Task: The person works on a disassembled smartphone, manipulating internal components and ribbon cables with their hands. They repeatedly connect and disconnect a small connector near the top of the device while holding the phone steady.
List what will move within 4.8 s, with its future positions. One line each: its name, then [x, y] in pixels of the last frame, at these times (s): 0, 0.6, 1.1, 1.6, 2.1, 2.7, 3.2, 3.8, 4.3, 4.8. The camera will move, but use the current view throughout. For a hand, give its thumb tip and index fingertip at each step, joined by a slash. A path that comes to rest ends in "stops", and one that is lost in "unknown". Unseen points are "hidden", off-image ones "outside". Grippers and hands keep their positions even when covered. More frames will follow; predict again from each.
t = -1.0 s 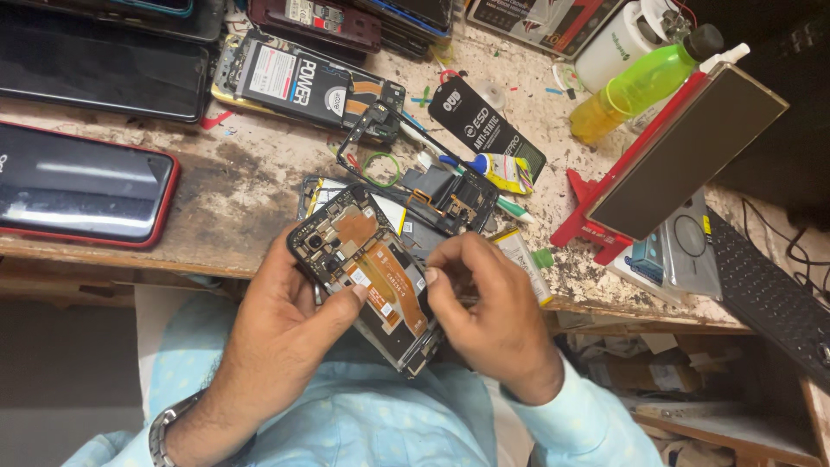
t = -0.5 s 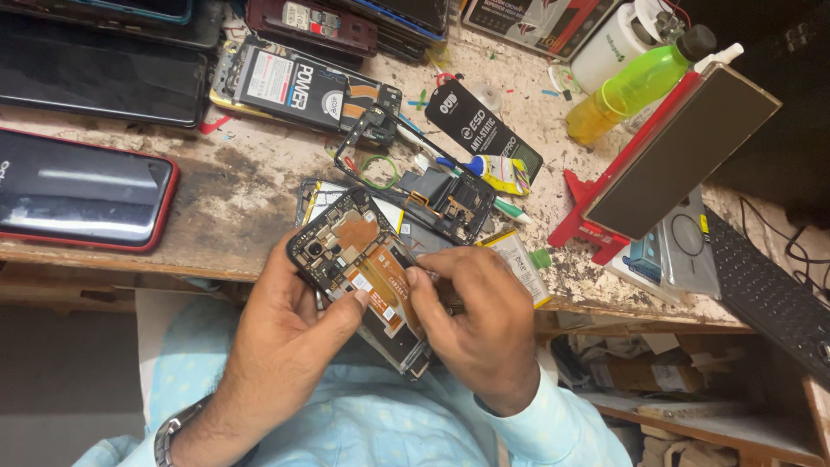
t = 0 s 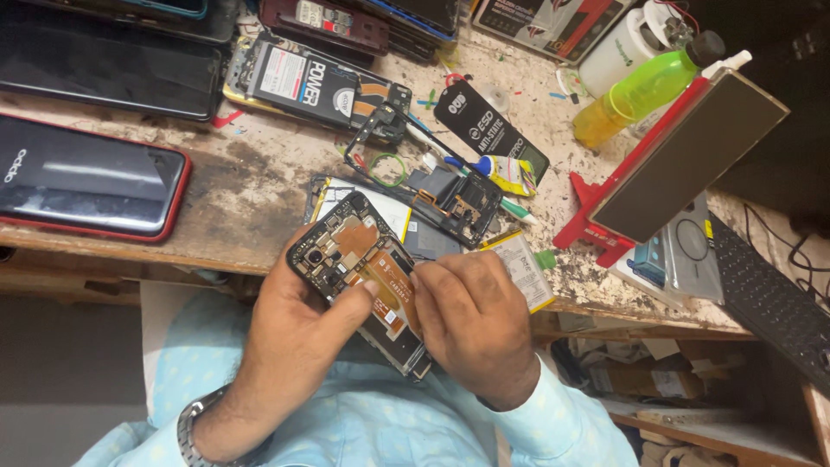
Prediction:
opened smartphone with orange ribbon cables: [367, 285] [357, 295] [356, 296] [359, 297] [362, 300] [365, 304] [367, 306] [374, 310] [367, 310] [375, 321]
left hand: [370, 285]/[357, 233] [385, 292]/[381, 264] [378, 283]/[380, 264] [377, 284]/[378, 259] [380, 285]/[377, 258] [357, 279]/[281, 189] [335, 255]/[311, 188] [335, 250]/[327, 199] [350, 266]/[317, 195] [383, 291]/[352, 210]
right hand: [418, 282]/[422, 266] [414, 299]/[408, 280] [404, 307]/[406, 280] [403, 284]/[411, 273] [417, 282]/[419, 279] [432, 280]/[435, 272] [438, 296]/[434, 289] [441, 301]/[435, 290] [446, 290]/[440, 284] [458, 279]/[448, 271]

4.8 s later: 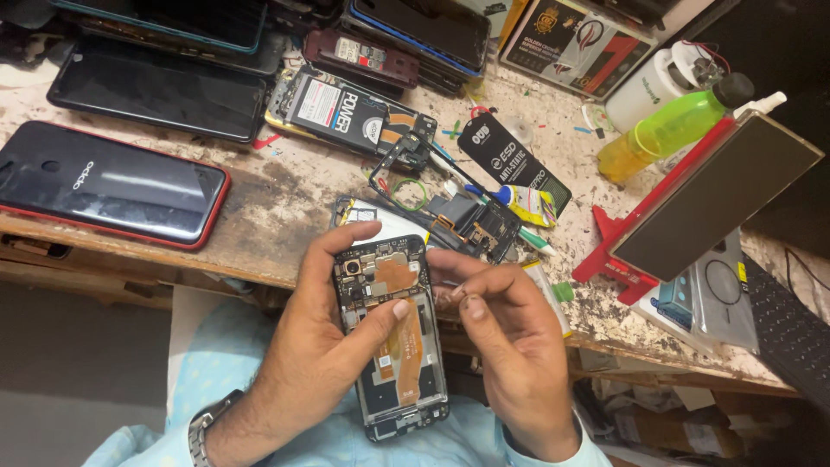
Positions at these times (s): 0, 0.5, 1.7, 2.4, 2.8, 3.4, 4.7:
opened smartphone with orange ribbon cables: [390, 336] [381, 330] [372, 368] [371, 372] [371, 373] [391, 366] [363, 330]
left hand: [399, 308]/[374, 230] [390, 303]/[362, 225] [401, 349]/[399, 285] [391, 315]/[395, 301] [395, 317]/[394, 294] [406, 360]/[400, 295] [367, 319]/[349, 256]
right hand: [472, 299]/[462, 292] [451, 317]/[447, 312] [418, 346]/[408, 316] [419, 358]/[422, 338] [416, 359]/[417, 337] [467, 335]/[466, 331] [448, 314]/[449, 272]

